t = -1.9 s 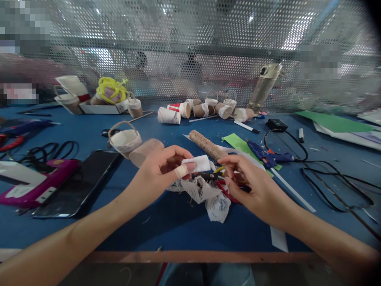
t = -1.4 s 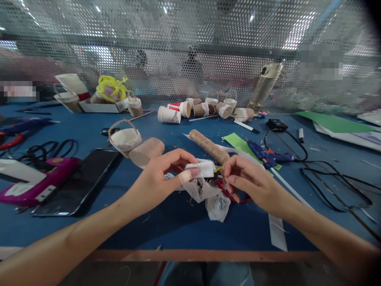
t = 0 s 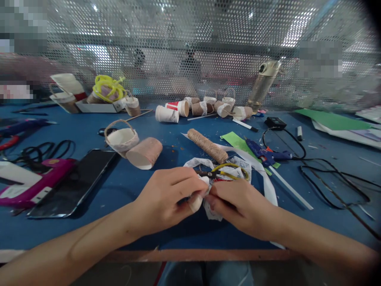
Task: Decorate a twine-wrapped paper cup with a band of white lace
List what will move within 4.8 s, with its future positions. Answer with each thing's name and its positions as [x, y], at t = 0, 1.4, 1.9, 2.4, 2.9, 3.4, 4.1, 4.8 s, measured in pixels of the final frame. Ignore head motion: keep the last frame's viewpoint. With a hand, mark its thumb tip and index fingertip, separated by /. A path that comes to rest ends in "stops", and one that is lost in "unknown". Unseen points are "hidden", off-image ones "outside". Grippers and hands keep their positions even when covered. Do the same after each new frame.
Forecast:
small folded white fabric piece: [205, 184] [186, 175] [207, 185] [205, 176] [206, 177] [206, 187] [199, 179] [199, 176]
red and yellow scissors: [217, 173] [234, 158] [222, 169] [227, 166] [229, 167] [222, 174] [225, 175] [231, 189]
left hand: [201, 190]/[205, 195] [187, 173]/[195, 176] [202, 186]/[209, 188] [190, 166]/[197, 175] [197, 169]/[194, 175] [206, 190]/[203, 182] [196, 180]/[204, 184] [195, 186]/[206, 171]
right hand: [209, 198]/[220, 210] [230, 166]/[229, 151] [211, 188]/[214, 164] [217, 179]/[218, 161] [218, 180]/[218, 161] [215, 191]/[213, 169] [216, 194]/[212, 174] [226, 231]/[217, 191]

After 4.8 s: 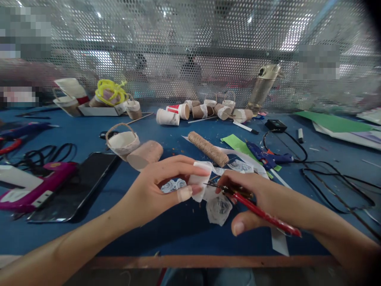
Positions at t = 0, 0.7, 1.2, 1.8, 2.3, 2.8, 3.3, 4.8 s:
small folded white fabric piece: [200, 180] [208, 192] [205, 199] [201, 202] [199, 197] [200, 189] [201, 185] [201, 186]
red and yellow scissors: [232, 193] [233, 202] [233, 206] [230, 209] [225, 206] [223, 198] stops
left hand: [196, 190]/[207, 175] [208, 200]/[217, 194] [211, 197]/[210, 199] [206, 206]/[208, 205] [204, 201]/[203, 205] [207, 187]/[196, 199] [208, 180]/[203, 199] [209, 183]/[201, 196]
right hand: [228, 236]/[219, 195] [240, 255]/[221, 207] [260, 200]/[229, 231] [252, 190]/[222, 242] [243, 184]/[214, 237] [252, 175]/[209, 217] [254, 170]/[209, 212] [250, 172]/[206, 214]

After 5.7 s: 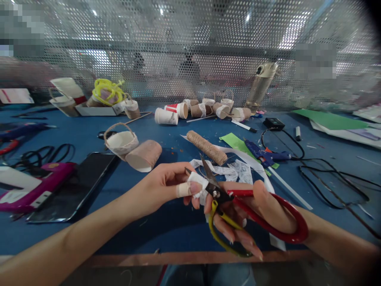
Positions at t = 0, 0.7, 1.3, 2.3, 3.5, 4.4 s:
red and yellow scissors: [220, 195] [222, 200] [221, 196] [217, 188] [223, 208] [222, 212]
left hand: [204, 188]/[200, 193] [204, 191]/[199, 196] [205, 188]/[199, 199] [202, 182]/[204, 177] [211, 201]/[198, 200] [212, 208]/[202, 204]
right hand: [260, 177]/[207, 214] [242, 203]/[208, 219] [239, 194]/[211, 216] [237, 175]/[207, 204] [261, 222]/[211, 225] [223, 218]/[205, 236]

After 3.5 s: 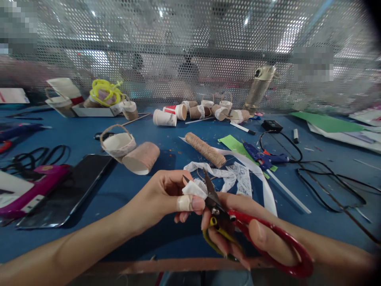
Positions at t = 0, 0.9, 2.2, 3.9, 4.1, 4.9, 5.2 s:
small folded white fabric piece: [194, 191] [196, 199] [199, 206] [202, 219] [203, 222] [204, 225] [205, 227]
red and yellow scissors: [220, 214] [220, 219] [223, 222] [225, 231] [224, 233] [223, 230] [229, 219]
left hand: [208, 207]/[196, 205] [210, 214]/[199, 210] [213, 225]/[202, 215] [217, 241]/[199, 231] [214, 244]/[198, 233] [215, 246]/[204, 242] [212, 248]/[210, 246]
right hand: [259, 231]/[208, 232] [220, 226]/[203, 243] [229, 225]/[221, 257] [213, 242]/[206, 258] [211, 256]/[198, 259] [236, 264]/[208, 266] [244, 239]/[226, 248]

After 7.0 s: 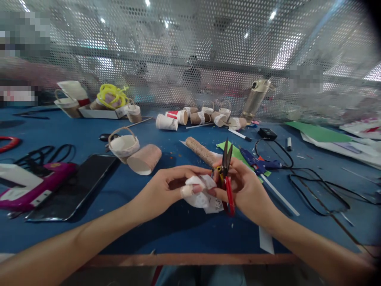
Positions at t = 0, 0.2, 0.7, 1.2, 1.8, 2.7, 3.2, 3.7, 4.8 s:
small folded white fabric piece: [193, 185] [188, 180] [191, 190] [201, 201] [209, 92] [204, 172] [165, 103] [183, 168] [206, 165]
long white lace strip: [207, 197] [216, 180] [251, 154] [209, 188] hidden [213, 188] [160, 118] [175, 146] [175, 146]
red and yellow scissors: [225, 175] [252, 157] [310, 137] [236, 166] [247, 198] [247, 158] [236, 160] [233, 162] [229, 166]
left hand: [205, 189]/[204, 191] [199, 185]/[198, 188] [195, 195]/[195, 197] [211, 214]/[209, 212] [232, 114]/[237, 124] [218, 181]/[212, 183] [169, 102]/[165, 104] [184, 168]/[184, 168] [211, 168]/[209, 172]
right hand: [208, 195]/[216, 168] [229, 173]/[237, 153] [277, 145]/[282, 126] [215, 197]/[220, 165] [232, 188]/[224, 159] [223, 170]/[229, 158] [223, 165]/[224, 158] [222, 168]/[219, 160] [218, 179]/[218, 163]

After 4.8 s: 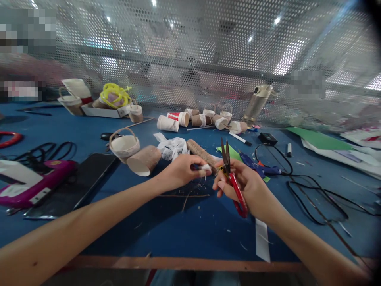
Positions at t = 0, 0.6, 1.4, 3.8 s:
small folded white fabric piece: [205, 168] [179, 210] [185, 190] [164, 222]
red and yellow scissors: [229, 172] [219, 183] [217, 182] [206, 193]
short twine piece: [185, 196] [185, 196] [194, 173] [187, 178]
short twine piece: [187, 197] [194, 179] hidden [228, 167]
left hand: [211, 172]/[208, 175] [178, 213]/[180, 216] [186, 194]/[186, 196] [169, 223]/[169, 227]
right hand: [217, 185]/[217, 168] [218, 192]/[210, 173] [217, 192]/[207, 175] [212, 207]/[198, 187]

